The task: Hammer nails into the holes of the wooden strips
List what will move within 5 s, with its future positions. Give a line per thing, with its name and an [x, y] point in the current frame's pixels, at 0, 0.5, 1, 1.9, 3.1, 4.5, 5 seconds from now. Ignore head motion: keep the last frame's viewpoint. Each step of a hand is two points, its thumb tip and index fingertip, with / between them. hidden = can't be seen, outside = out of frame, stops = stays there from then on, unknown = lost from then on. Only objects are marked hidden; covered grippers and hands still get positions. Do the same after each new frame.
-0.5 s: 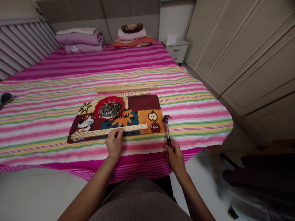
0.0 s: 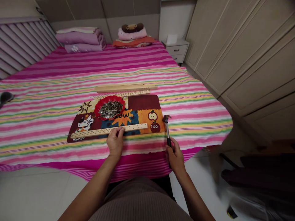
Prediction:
claw hammer with black handle: hidden hidden [133, 142] [155, 122] [148, 115] [142, 119] [158, 117]
wooden strip with holes, partly nailed: [111, 130] [111, 130] [111, 130] [111, 130] [111, 131] [106, 134] [108, 134]
left hand: [122, 128]/[123, 130] [123, 129]/[124, 130] [124, 130]/[126, 132] [124, 133]/[125, 130] [85, 140]/[80, 138] unknown

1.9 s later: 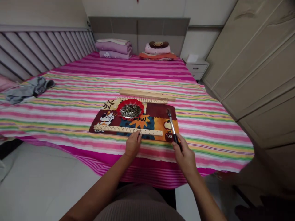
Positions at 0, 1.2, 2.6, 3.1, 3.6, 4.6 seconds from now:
claw hammer with black handle: [174, 131] [165, 123] [158, 126] [174, 127] [183, 128] [183, 129]
left hand: [140, 135]/[140, 132] [105, 133]/[101, 130] unknown
right hand: [174, 143]/[174, 134] [165, 131]/[166, 125] [160, 134]/[159, 127] [174, 135]/[175, 129] [182, 136]/[183, 130] [182, 136]/[184, 131]

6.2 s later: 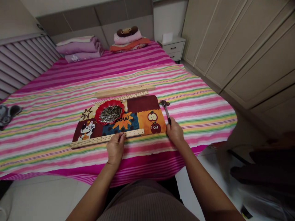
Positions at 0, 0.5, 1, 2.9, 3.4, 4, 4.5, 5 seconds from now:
claw hammer with black handle: [168, 115] [168, 115] [165, 120] hidden [168, 119] stops
metal nail: hidden hidden hidden hidden hidden [98, 120] [121, 136] [128, 135]
left hand: [124, 134]/[124, 134] [124, 134]/[125, 135] [124, 135]/[126, 136] [119, 140]/[122, 137] [104, 121]/[104, 123] [99, 122]/[98, 119] [121, 138]/[121, 136] [127, 135]/[127, 136]
right hand: [169, 124]/[170, 117] [169, 124]/[169, 117] [165, 129]/[165, 122] unknown

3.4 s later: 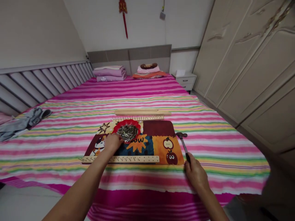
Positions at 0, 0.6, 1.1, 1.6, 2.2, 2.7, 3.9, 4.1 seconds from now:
claw hammer with black handle: [185, 149] [186, 150] [186, 149] [185, 149] [186, 149] [183, 158] [179, 153] [190, 145]
metal nail: hidden [119, 137] [140, 160] [144, 159] [144, 158] [146, 157] [145, 158] hidden
left hand: [121, 139]/[120, 140] [120, 140]/[119, 137] [141, 163]/[139, 160] [143, 160]/[142, 161] [145, 159]/[143, 162] [146, 159]/[145, 162] stops
right hand: [187, 160]/[187, 153] [188, 161]/[186, 153] [188, 161]/[187, 152] [188, 161]/[187, 152] [188, 161]/[187, 153] [187, 172]/[184, 162] [185, 168]/[182, 156] [192, 155]/[190, 148]

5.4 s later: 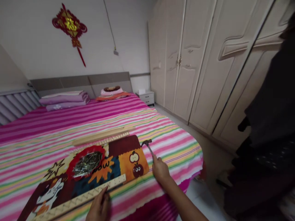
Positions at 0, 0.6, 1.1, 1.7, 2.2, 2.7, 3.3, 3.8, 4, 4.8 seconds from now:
wooden strip with holes, partly nailed: [83, 199] [79, 203] [77, 199] [79, 198] [79, 198] [79, 198] [79, 198] [79, 198] [79, 198] [77, 200]
metal nail: hidden hidden hidden hidden hidden [75, 173] [68, 173] [99, 185] [105, 184] [108, 184]
left hand: [107, 196]/[107, 189] [90, 201]/[91, 181] [83, 197]/[88, 196] [79, 178]/[78, 177] [80, 176]/[80, 177] [78, 168]/[71, 171] [69, 177]/[69, 172] [99, 188]/[98, 186] [107, 186]/[104, 185] [108, 183]/[109, 184]

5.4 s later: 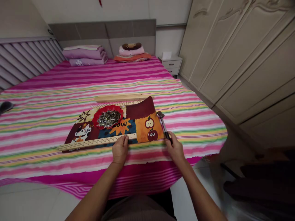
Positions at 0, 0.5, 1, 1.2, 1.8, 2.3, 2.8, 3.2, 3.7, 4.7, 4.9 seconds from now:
claw hammer with black handle: [165, 130] [157, 140] [133, 151] [135, 149] [163, 127] stops
metal nail: hidden hidden hidden hidden hidden hidden hidden hidden hidden [115, 128] [122, 131]
left hand: [127, 137]/[129, 138] [127, 138]/[129, 140] [127, 139]/[129, 141] [127, 139]/[129, 140] [127, 141]/[128, 137] [102, 125]/[103, 126] [109, 127]/[108, 125] [103, 125]/[102, 126] [103, 121]/[102, 121] [114, 131]/[113, 126] [124, 133]/[121, 131]
right hand: [166, 138]/[165, 132] [157, 159]/[153, 144] [141, 164]/[134, 151] [141, 163]/[136, 149] [165, 135]/[165, 129] stops

